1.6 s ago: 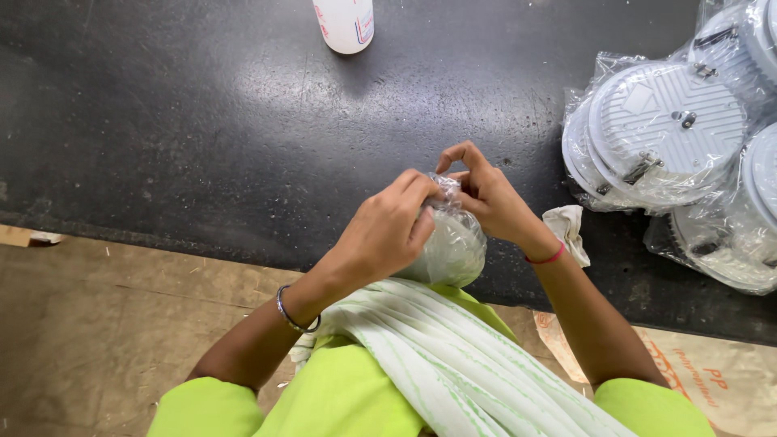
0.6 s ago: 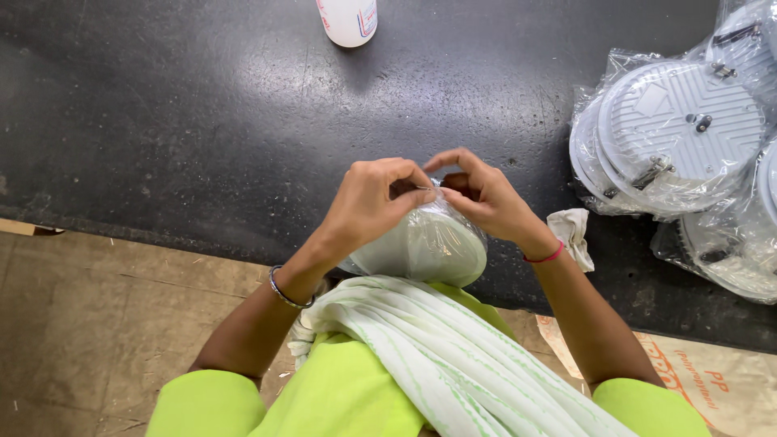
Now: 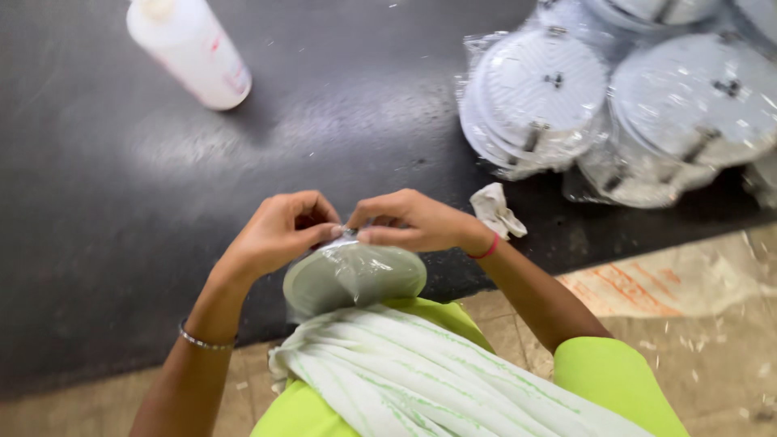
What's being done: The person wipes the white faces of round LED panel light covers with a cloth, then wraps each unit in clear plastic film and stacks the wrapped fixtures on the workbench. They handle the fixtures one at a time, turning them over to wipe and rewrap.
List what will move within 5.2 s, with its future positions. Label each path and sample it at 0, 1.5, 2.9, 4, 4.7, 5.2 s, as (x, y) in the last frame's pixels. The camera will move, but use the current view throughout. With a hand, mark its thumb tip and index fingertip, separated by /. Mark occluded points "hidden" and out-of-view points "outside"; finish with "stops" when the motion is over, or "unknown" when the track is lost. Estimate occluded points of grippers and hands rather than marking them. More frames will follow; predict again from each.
round LED panel in clear plastic: (354, 277) outside outside (689, 61) stops
left hand: (337, 230)/(334, 228) (623, 102)/(605, 73) (669, 34)/(646, 46) (492, 141)/(484, 134) (429, 406)/(433, 384) (284, 427)/(272, 391)
right hand: (365, 242)/(354, 231) outside outside (693, 215)/(691, 202) (411, 360)/(389, 354) (300, 340)/(288, 335)

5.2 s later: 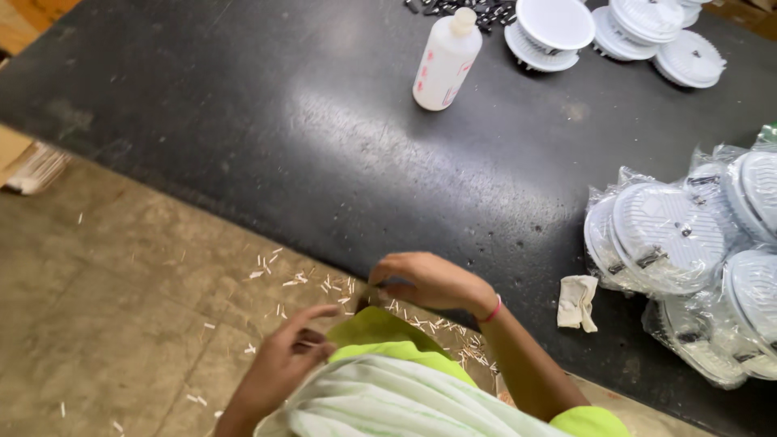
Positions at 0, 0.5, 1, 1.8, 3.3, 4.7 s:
round white LED panel: (555, 21) (555, 21) (552, 25) (489, 173) (375, 159) (370, 152)
round white LED panel: (540, 51) (540, 51) (534, 58) hidden (478, 196) (478, 196)
small off-white cloth: (578, 302) (578, 302) (578, 302) (578, 302) (578, 302) (562, 298)
left hand: (329, 344)/(333, 312) (283, 282)/(283, 267) (295, 248)/(294, 241) (454, 163)/(434, 146) (332, 168)/(327, 170) (459, 89)/(428, 15)
right hand: (386, 287)/(377, 278) (528, 71)/(530, 71) (551, 68)/(562, 63) (518, 221)/(520, 207) (520, 151)/(519, 144) (571, 303)/(584, 307)

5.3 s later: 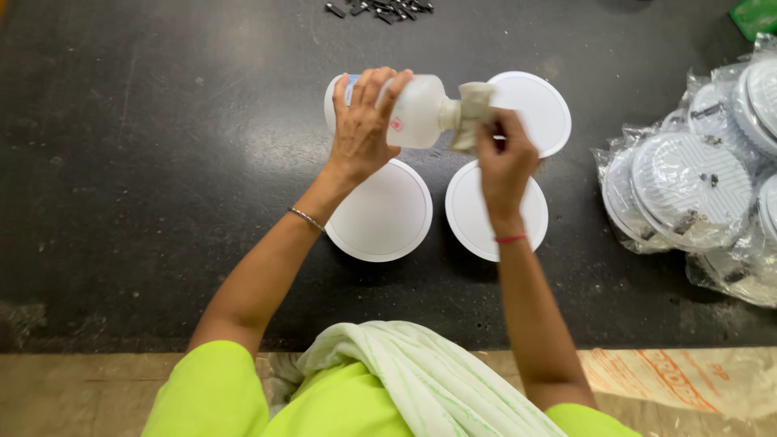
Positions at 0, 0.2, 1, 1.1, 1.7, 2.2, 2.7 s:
white plastic bottle with red print: (391, 110) (364, 109) (416, 62) (387, 59) (260, 106) (275, 131) (275, 131)
small off-white cloth: (474, 115) (443, 120) (414, 161) (422, 140) (402, 108) (374, 214) (387, 182)
left hand: (398, 141)/(406, 73) (371, 134)/(390, 77) (383, 90)/(429, 82) (381, 83)/(426, 64) (303, 116)/(224, 73) (325, 209)/(323, 193) (334, 223)/(332, 194)
right hand: (482, 126)/(489, 121) (449, 126)/(441, 119) (426, 139)/(413, 136) (434, 129)/(416, 123) (418, 104)/(399, 103) (395, 216)/(390, 201) (403, 202)/(383, 186)

